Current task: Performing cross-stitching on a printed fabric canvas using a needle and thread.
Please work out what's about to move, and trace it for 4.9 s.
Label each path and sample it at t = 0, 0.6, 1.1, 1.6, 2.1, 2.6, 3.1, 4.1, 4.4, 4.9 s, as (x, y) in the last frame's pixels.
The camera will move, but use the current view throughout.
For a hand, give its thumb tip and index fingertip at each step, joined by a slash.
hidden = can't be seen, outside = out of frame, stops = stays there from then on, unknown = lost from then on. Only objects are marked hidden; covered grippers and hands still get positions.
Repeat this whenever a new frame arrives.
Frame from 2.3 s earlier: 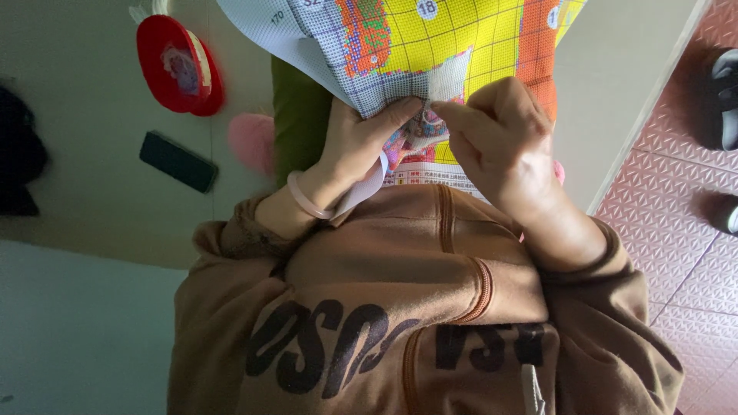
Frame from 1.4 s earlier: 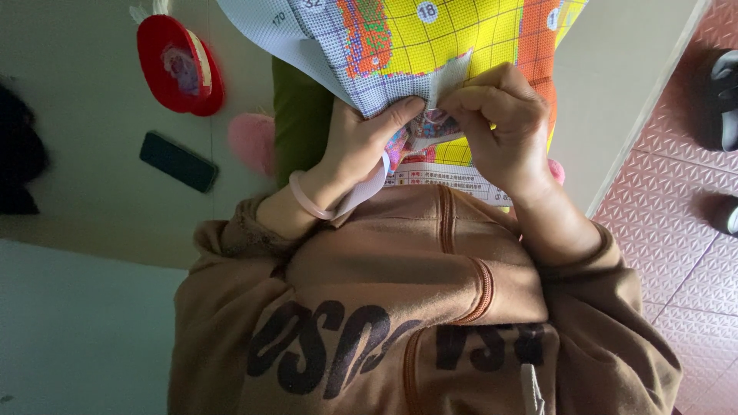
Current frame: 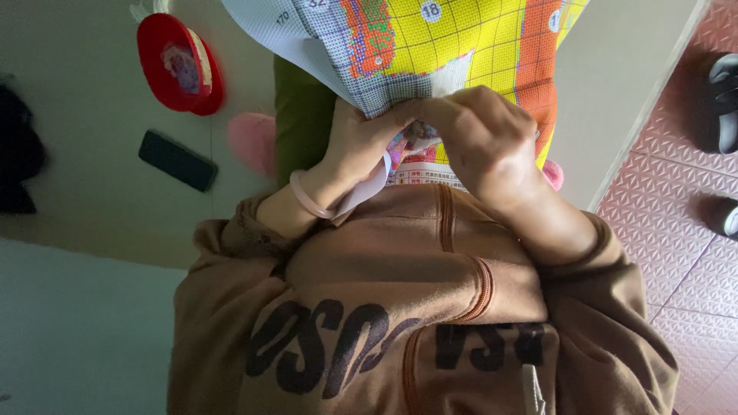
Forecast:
needle with white thread: hidden hidden (445, 214) (433, 102) (432, 104) (435, 109) (436, 109) (438, 109) (431, 103) (426, 104)
left hand: (417, 105)/(417, 86) (425, 95)/(410, 65) (426, 95)/(415, 71) (418, 99)/(413, 80) (418, 100)/(413, 83) (421, 101)/(415, 88) (419, 100)/(404, 111) (417, 97)/(411, 80) (418, 97)/(412, 88) (415, 100)/(412, 92)
right hand: (447, 104)/(427, 108) (508, 180)/(497, 197) (449, 206)/(446, 212) (452, 107)/(443, 103) (449, 103)/(444, 99) (448, 97)/(446, 102) (420, 114)/(435, 108) (456, 105)/(450, 102) (449, 106)/(443, 101) (452, 104)/(438, 100)

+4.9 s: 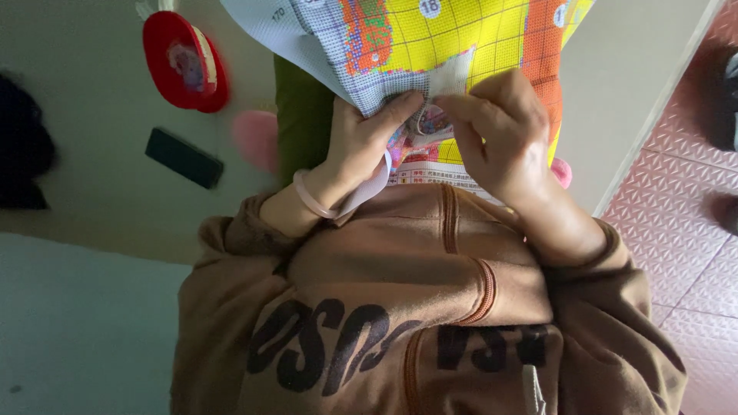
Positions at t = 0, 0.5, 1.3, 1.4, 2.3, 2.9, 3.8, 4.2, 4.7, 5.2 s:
printed cross-stitch canvas: (434, 69) (391, 71) (401, 72) stops
needle with white thread: (430, 101) (387, 110) (397, 108) (396, 109) (423, 244) (392, 109) stops
left hand: (418, 97)/(415, 89) (363, 117)/(327, 77) (379, 106)/(344, 63) (379, 104)/(345, 61) (374, 107)/(350, 69) (376, 104)/(355, 76) (376, 103)/(352, 77) (375, 102)/(353, 73) (378, 102)/(357, 72) (378, 100)/(356, 67)
right hand: (456, 102)/(442, 97) (399, 105)/(394, 103) (405, 95)/(406, 101) (402, 95)/(405, 104) (417, 231)/(410, 229) (411, 107)/(404, 102) (415, 104)/(403, 101) (411, 97)/(405, 100) (407, 90)/(404, 98) (408, 89)/(403, 97)

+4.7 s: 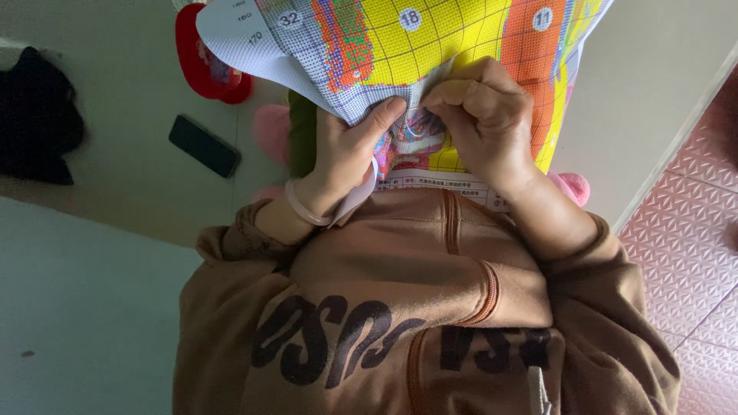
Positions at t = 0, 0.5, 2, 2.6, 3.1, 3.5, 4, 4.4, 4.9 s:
needle with white thread: (419, 107) (419, 107) hidden (418, 105) (412, 103) (419, 104) (418, 104) (420, 104) (420, 134)
left hand: (401, 103)/(383, 71) (401, 101)/(382, 67) (401, 100)/(380, 63) (400, 103)/(381, 86) (399, 102)/(378, 77) (401, 101)/(380, 75) (400, 100)/(388, 79) (402, 100)/(388, 74) (412, 95)/(406, 77)
right hand: (431, 93)/(427, 100) (432, 92)/(426, 99) (501, 152)/(488, 186) (439, 106)/(431, 99) (441, 113)/(423, 102) (434, 93)/(428, 98) (432, 89)/(428, 96) (428, 90)/(428, 96) (404, 106)/(399, 109)

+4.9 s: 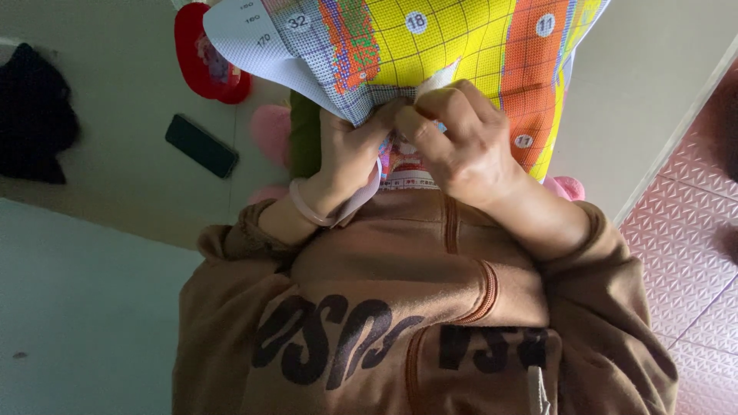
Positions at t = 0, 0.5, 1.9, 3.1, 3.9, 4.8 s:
needle with white thread: (421, 136) (421, 168) (419, 107) hidden (416, 104) (419, 106)
left hand: (412, 98)/(406, 80) (406, 101)/(391, 70) (402, 102)/(386, 79) (405, 102)/(392, 74) (399, 102)/(377, 74) (402, 100)/(386, 77)
right hand: (405, 108)/(401, 111) (427, 153)/(425, 152) (436, 95)/(429, 97) (496, 140)/(483, 176) (439, 107)/(430, 99) (436, 89)/(428, 96)

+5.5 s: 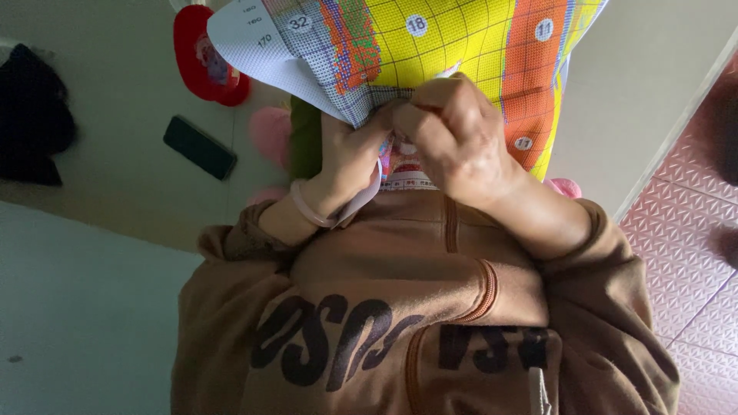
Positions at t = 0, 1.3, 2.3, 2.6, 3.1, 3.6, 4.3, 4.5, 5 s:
needle with white thread: hidden (413, 108) (417, 107) (416, 107) (415, 109) (401, 110) (426, 164) (433, 179) (432, 110)
left hand: (398, 109)/(376, 115) (398, 104)/(377, 74) (400, 100)/(369, 58) (401, 103)/(377, 68) (401, 100)/(375, 63) (404, 115)/(391, 100) (404, 104)/(380, 66) (400, 108)/(375, 66) (411, 93)/(389, 59)
right hand: (410, 109)/(396, 105) (438, 108)/(423, 103) (431, 92)/(427, 101) (437, 91)/(425, 101) (435, 94)/(423, 102) (422, 101)/(428, 103) (499, 170)/(487, 178) (460, 166)/(443, 163) (450, 102)/(453, 105)

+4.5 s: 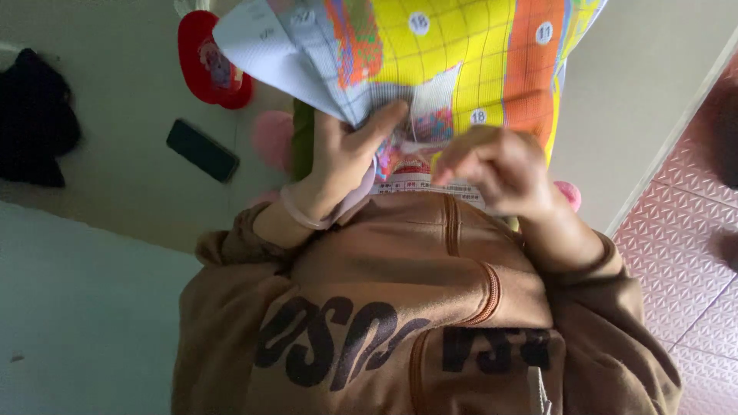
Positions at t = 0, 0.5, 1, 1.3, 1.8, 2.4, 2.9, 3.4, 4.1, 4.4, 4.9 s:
needle with white thread: (434, 179) (432, 111) (429, 99) (431, 98) (431, 100) (429, 98) (442, 103) (427, 153) (475, 106) (492, 96) (427, 110)
left hand: (400, 109)/(376, 68) (411, 94)/(390, 61) (411, 93)/(388, 63) (412, 96)/(388, 58) (412, 96)/(389, 57) (413, 100)/(387, 59) (413, 96)/(386, 51) (410, 92)/(384, 54) (410, 97)/(383, 60) (410, 98)/(384, 59) (412, 92)/(386, 53)
right hand: (460, 166)/(443, 163) (450, 103)/(453, 106) (453, 101)/(438, 95) (446, 96)/(447, 94) (450, 84)/(439, 93) (438, 90)/(442, 92) (462, 92)/(464, 97) (443, 142)/(441, 154) (482, 98)/(485, 107) (511, 92)/(500, 101) (436, 108)/(438, 106)

